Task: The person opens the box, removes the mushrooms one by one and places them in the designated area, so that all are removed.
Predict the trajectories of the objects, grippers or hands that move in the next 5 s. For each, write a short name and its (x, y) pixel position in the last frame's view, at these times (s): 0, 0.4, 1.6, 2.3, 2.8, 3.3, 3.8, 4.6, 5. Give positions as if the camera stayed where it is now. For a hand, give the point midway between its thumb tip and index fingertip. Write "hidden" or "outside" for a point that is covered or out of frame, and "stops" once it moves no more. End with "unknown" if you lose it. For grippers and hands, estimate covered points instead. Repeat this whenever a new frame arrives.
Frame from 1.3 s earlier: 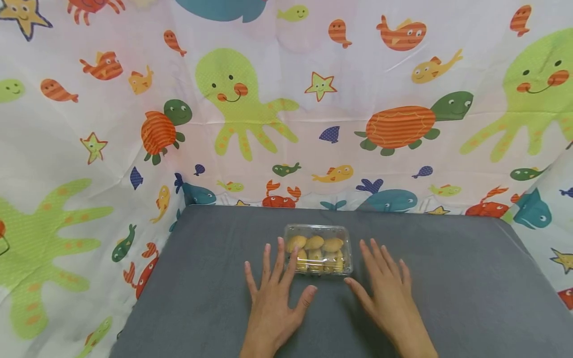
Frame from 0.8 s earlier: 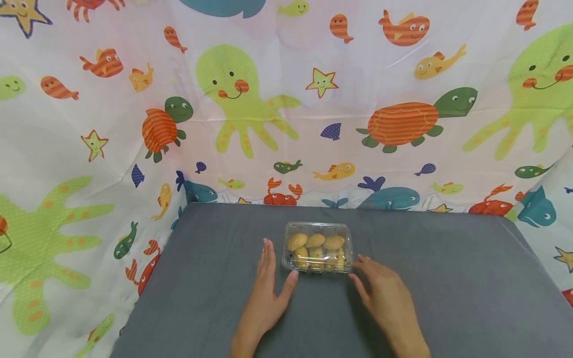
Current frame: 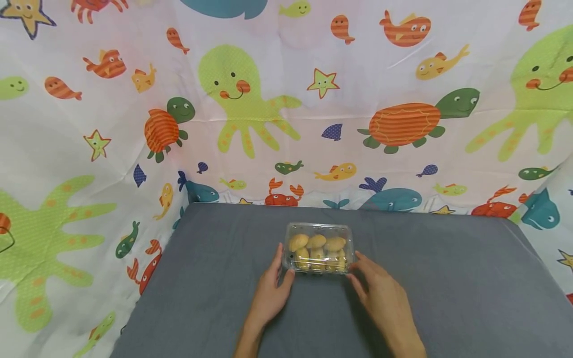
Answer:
right hand: (351, 273) (349, 273) (353, 256) (357, 228) (357, 215) (356, 209) (356, 209) (354, 214) (353, 216)

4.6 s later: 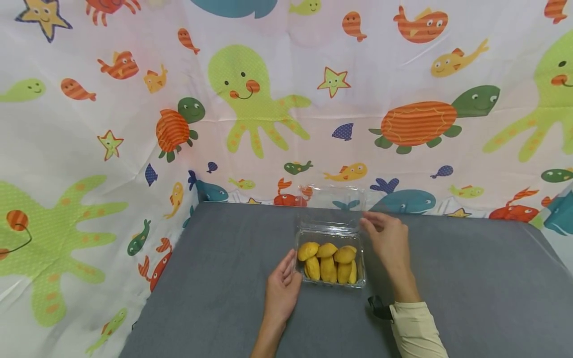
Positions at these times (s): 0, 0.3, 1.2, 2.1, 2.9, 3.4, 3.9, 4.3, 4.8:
right hand: (364, 216) (364, 217) (361, 222) (364, 224) (357, 238) (351, 256) (346, 259) (346, 259) (353, 250)

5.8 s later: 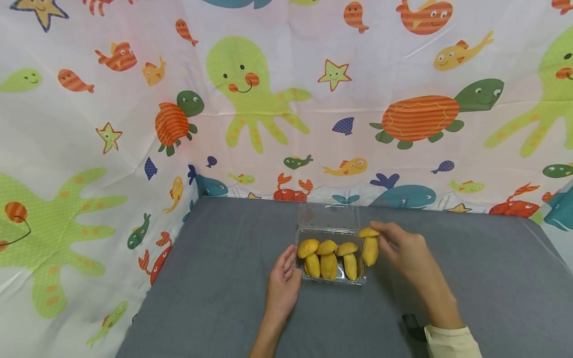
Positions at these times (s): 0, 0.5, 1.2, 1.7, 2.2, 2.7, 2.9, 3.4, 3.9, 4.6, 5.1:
yellow mushroom: (370, 246) (382, 238) (375, 236) (369, 235) (372, 240) stops
right hand: (377, 231) (388, 224) (382, 224) (377, 225) (378, 227) (380, 228) (382, 228) (379, 225) (368, 226) (349, 238) (334, 245)

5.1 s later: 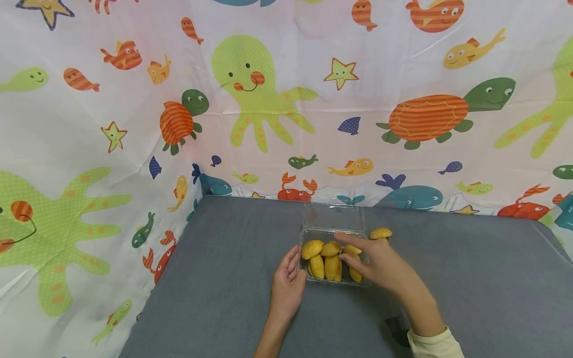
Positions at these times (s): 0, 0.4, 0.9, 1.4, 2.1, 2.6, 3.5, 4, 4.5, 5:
yellow mushroom: (332, 261) (332, 261) (330, 261) (330, 261) (333, 260) (339, 256) (353, 248) (368, 244) (386, 243) (398, 244)
right hand: (339, 246) (334, 248) (332, 249) (332, 249) (336, 245) (343, 241) (360, 235) (376, 231) (393, 229) (404, 228)

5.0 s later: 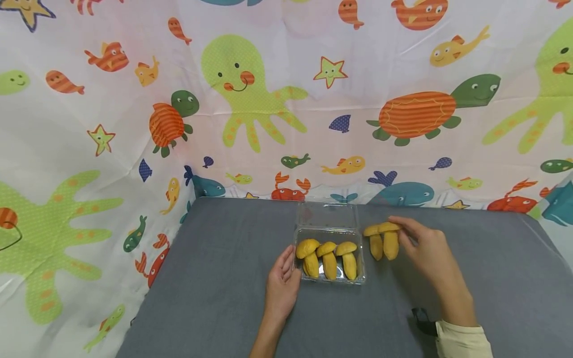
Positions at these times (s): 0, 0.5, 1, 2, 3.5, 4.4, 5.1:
yellow mushroom: (390, 241) (398, 243) (406, 243) (405, 241) (405, 246) stops
right hand: (396, 225) (403, 226) (408, 227) (404, 225) (404, 224) (366, 223) (327, 238)

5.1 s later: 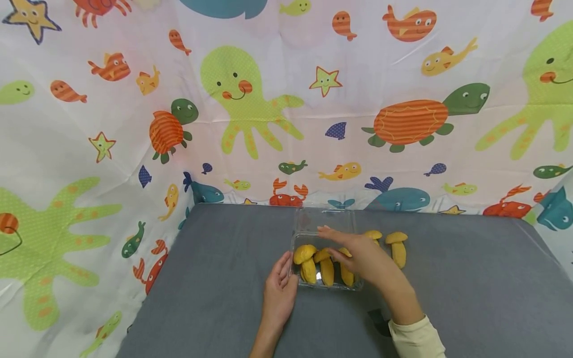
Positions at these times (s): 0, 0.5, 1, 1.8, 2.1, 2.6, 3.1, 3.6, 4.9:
yellow mushroom: (307, 264) (307, 264) (306, 265) (309, 263) (312, 259) (322, 252) (334, 244) (349, 241) (393, 236)
right hand: (324, 243) (312, 250) (307, 251) (311, 247) (314, 243) (326, 237) (339, 231) (354, 228) (399, 222)

